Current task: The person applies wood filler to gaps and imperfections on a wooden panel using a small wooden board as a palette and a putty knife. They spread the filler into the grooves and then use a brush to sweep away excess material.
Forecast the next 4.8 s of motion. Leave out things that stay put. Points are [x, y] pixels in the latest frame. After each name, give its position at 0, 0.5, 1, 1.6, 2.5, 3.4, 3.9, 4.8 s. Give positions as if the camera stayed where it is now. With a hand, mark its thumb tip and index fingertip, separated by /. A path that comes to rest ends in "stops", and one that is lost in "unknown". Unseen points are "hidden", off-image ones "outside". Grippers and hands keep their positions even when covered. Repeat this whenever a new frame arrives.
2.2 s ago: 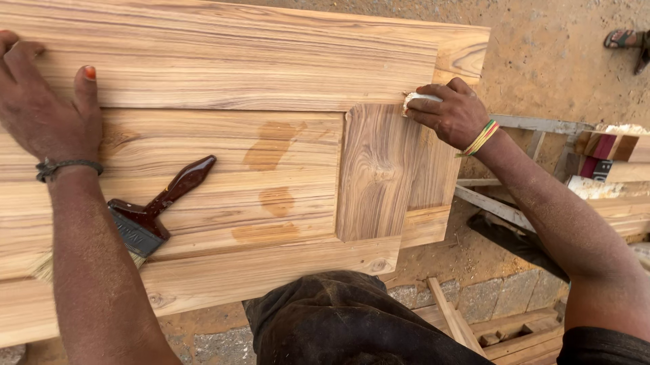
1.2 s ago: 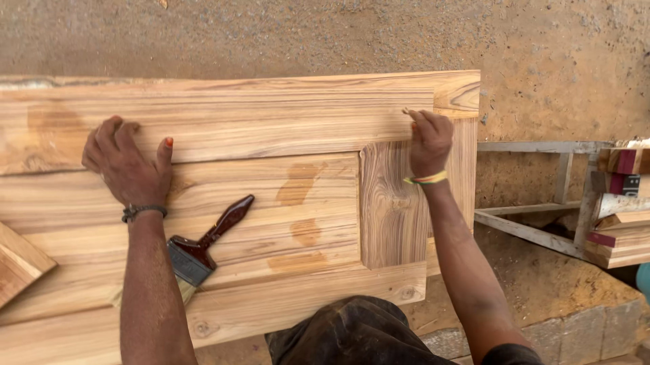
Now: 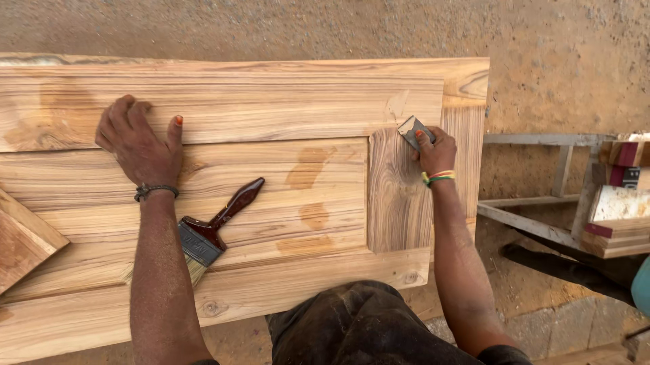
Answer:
small metal putty knife: [415, 133] [441, 88] [417, 96] [417, 121] [394, 151] [452, 164] [410, 202] [396, 168]
left hand: [178, 118]/[150, 115] [184, 116]/[155, 114] [186, 120]/[158, 115] [188, 122]/[158, 116] [193, 125]/[167, 117] [178, 121]/[152, 116] [170, 110]/[140, 104] [175, 103]/[143, 93]
right hand: [417, 131]/[418, 135] [447, 91]/[446, 87] [420, 97]/[419, 93] [417, 118]/[413, 121] [399, 150]/[396, 148] [455, 168]/[449, 160] [408, 205]/[413, 196] [395, 167]/[399, 166]

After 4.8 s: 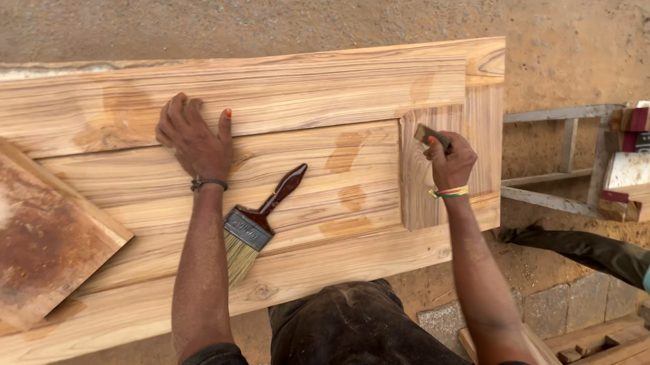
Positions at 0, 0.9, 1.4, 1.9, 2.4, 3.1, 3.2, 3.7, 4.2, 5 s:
small metal putty knife: [432, 137] [409, 129] [410, 125] [421, 131] [476, 166] [408, 200] [414, 197] [441, 130] [421, 175] [428, 176]
left hand: [228, 106]/[199, 101] [223, 105]/[190, 98] [225, 106]/[192, 98] [219, 105]/[187, 100] [215, 107]/[186, 102] [212, 108]/[184, 105] [213, 111]/[185, 106] [212, 112]/[185, 107] [213, 109]/[188, 105] [207, 108]/[183, 105]
right hand: [431, 136]/[434, 135] [409, 130]/[413, 132] [408, 128]/[413, 129] [420, 130]/[417, 135] [476, 166]/[475, 165] [409, 205]/[410, 193] [415, 199]/[416, 192] [444, 133]/[442, 125] [431, 173]/[424, 168] [438, 179]/[430, 174]

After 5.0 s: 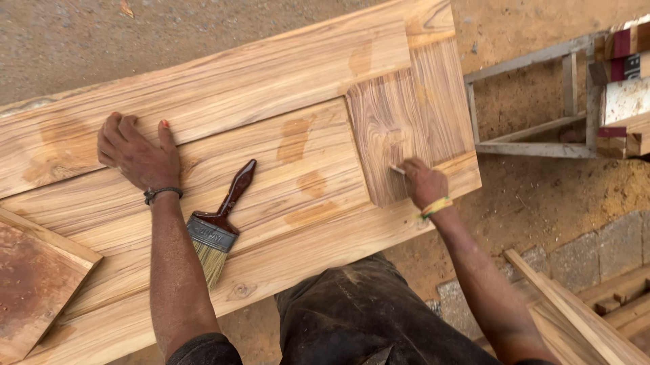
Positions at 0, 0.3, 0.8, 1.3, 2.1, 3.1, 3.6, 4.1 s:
small metal putty knife: [399, 170] [396, 142] [362, 189] [348, 176] [391, 168] [369, 137] [395, 132] [387, 150]
left hand: [161, 125]/[136, 124] [152, 122]/[126, 120] [127, 94]/[95, 87] [129, 104]/[97, 99] [82, 83]/[17, 33] outside outside unknown
right hand: [409, 172]/[402, 168] [403, 147]/[400, 146] [366, 189]/[367, 186] [353, 179]/[352, 172] [395, 175]/[394, 165] [368, 143]/[369, 138] [395, 135]/[396, 128] [387, 148]/[386, 147]

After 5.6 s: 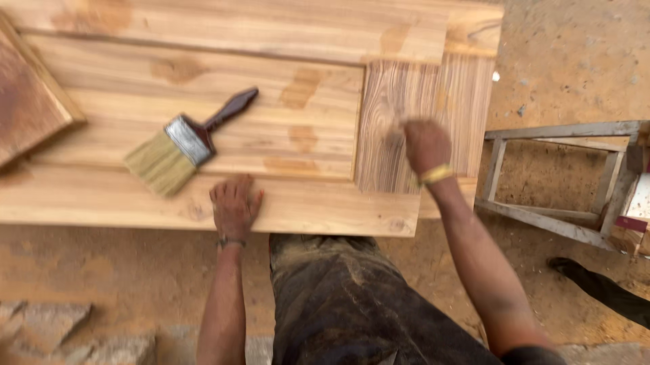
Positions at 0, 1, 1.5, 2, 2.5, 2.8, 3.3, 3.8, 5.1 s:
small metal putty knife: [404, 127] [444, 80] [412, 175] [431, 98] [393, 201] [386, 197] [337, 201] [352, 177] [352, 168]
left hand: [262, 189]/[250, 177] [280, 185]/[268, 175] [280, 184]/[268, 174] [280, 185]/[269, 175] [272, 184]/[262, 172] [261, 180]/[248, 170] [256, 180]/[239, 166] [252, 180]/[235, 166] [242, 177]/[224, 163]
right hand: [406, 129]/[399, 129] [452, 81]/[444, 78] [422, 174]/[411, 170] [437, 98]/[432, 99] [400, 203]/[395, 196] [388, 203]/[388, 193] [340, 203]/[336, 195] [353, 181]/[353, 170] [357, 176]/[350, 167]

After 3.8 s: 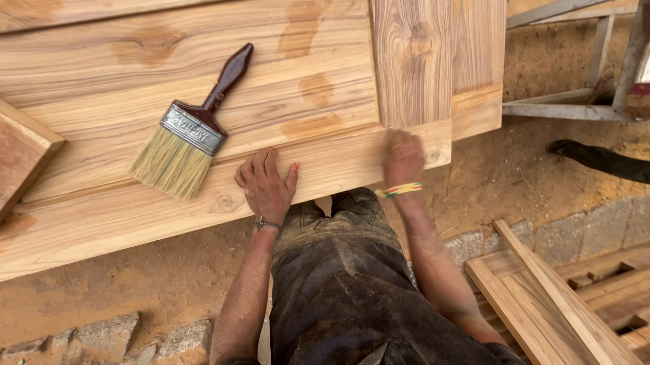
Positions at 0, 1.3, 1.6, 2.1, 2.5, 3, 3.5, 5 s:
small metal putty knife: [394, 138] [400, 130] [412, 130] [433, 127] [382, 130] [403, 145] [432, 132] [417, 154]
left hand: [294, 164]/[273, 152] [285, 163]/[263, 152] [284, 162]/[263, 151] [282, 163]/[261, 152] [283, 163]/[263, 152] [281, 163]/[258, 151] [281, 162]/[260, 150] [278, 168]/[256, 156]
right hand: [397, 141]/[394, 130] [406, 137]/[398, 129] [418, 132]/[411, 126] [434, 132]/[429, 126] [387, 133]/[386, 128] [407, 147]/[398, 137] [436, 130]/[430, 126] [429, 154]/[417, 147]

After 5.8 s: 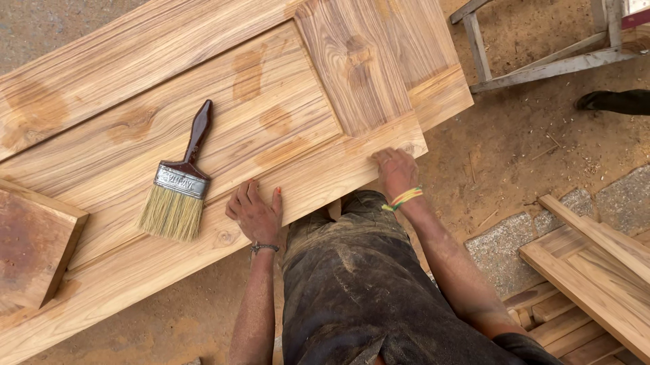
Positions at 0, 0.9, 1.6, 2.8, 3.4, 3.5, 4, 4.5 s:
small metal putty knife: [376, 158] [379, 167] [454, 108] [396, 163] [392, 158] [390, 140] [345, 184] [376, 143]
left hand: [279, 187]/[256, 182] [280, 179]/[259, 172] [274, 170]/[255, 164] [276, 193]/[255, 185] [266, 200]/[247, 184] stops
right hand: [381, 159]/[375, 155] [390, 166]/[381, 163] [452, 108]/[446, 102] [397, 167]/[394, 157] [388, 166]/[385, 157] [390, 153]/[385, 144] [349, 187]/[344, 180] [378, 152]/[373, 137]

